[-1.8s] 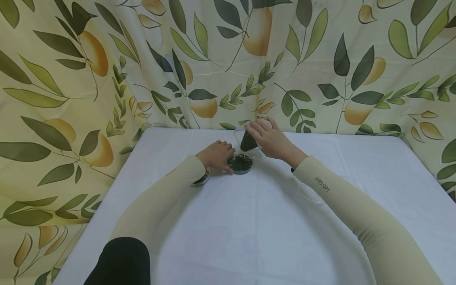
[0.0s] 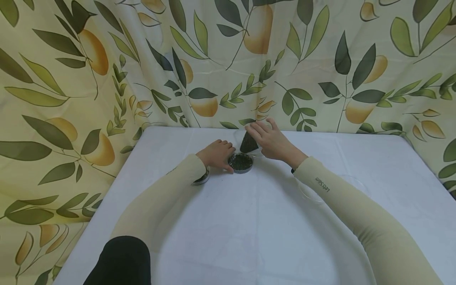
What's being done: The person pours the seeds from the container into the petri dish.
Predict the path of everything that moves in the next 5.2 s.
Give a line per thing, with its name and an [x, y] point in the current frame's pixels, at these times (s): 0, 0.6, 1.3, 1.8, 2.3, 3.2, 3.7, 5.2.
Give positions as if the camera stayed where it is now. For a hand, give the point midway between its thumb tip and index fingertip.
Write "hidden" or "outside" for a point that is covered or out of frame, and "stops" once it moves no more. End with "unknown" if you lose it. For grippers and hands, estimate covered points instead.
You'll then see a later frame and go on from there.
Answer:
clear plastic seed container: [249, 141] [250, 142] [252, 142] [252, 143] [257, 141] [281, 134] [295, 135] [301, 140]
right hand: [262, 136] [264, 140] [267, 139] [267, 140] [272, 140] [294, 133] [308, 133] [315, 137]

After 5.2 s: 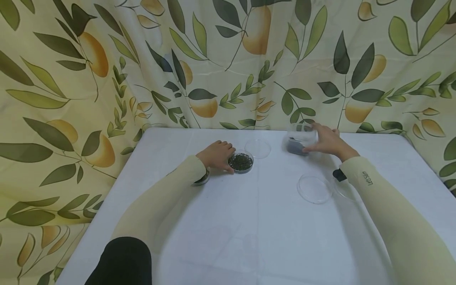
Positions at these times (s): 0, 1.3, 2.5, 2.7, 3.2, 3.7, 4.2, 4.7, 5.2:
right hand: [314, 137] [306, 131] [272, 144] [271, 143] [268, 142] stops

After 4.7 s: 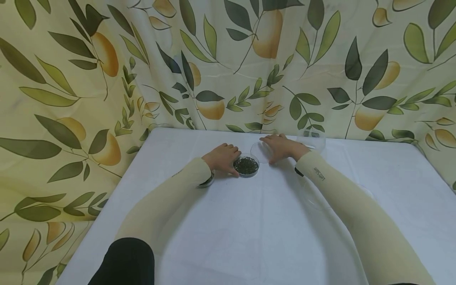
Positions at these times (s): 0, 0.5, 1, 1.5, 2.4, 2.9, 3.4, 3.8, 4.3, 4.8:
clear petri dish lid: [263, 151] [264, 150] [265, 150] [266, 149] [262, 153] [258, 153] [247, 159] [245, 161] stops
right hand: [272, 151] [274, 150] [276, 150] [276, 149] [268, 154] [265, 155] [255, 156] [250, 158] [248, 160] [247, 160]

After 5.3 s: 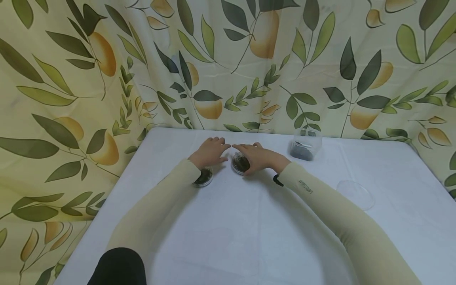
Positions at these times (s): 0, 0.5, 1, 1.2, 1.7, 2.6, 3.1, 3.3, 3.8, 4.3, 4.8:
left hand: [237, 152] [248, 147] [263, 152] [270, 156] [291, 171] [311, 181] [318, 184] [319, 185] [319, 190] stops
right hand: [246, 160] [255, 156] [274, 155] [283, 154] [305, 153] [323, 144] [321, 140] [320, 140] [319, 141] [318, 141] [319, 146]

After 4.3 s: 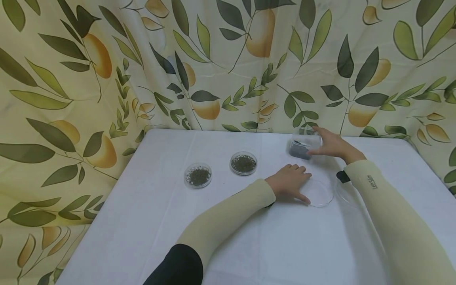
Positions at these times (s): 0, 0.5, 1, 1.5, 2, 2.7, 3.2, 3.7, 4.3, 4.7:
clear plastic seed container: [304, 145] [304, 144] [304, 144] [299, 141] [303, 141] [307, 143] [319, 146] [329, 152] [338, 160] [341, 165]
right hand: [317, 139] [318, 144] [316, 143] [314, 139] [314, 141] [320, 143] [332, 146] [342, 153] [352, 162] [357, 168]

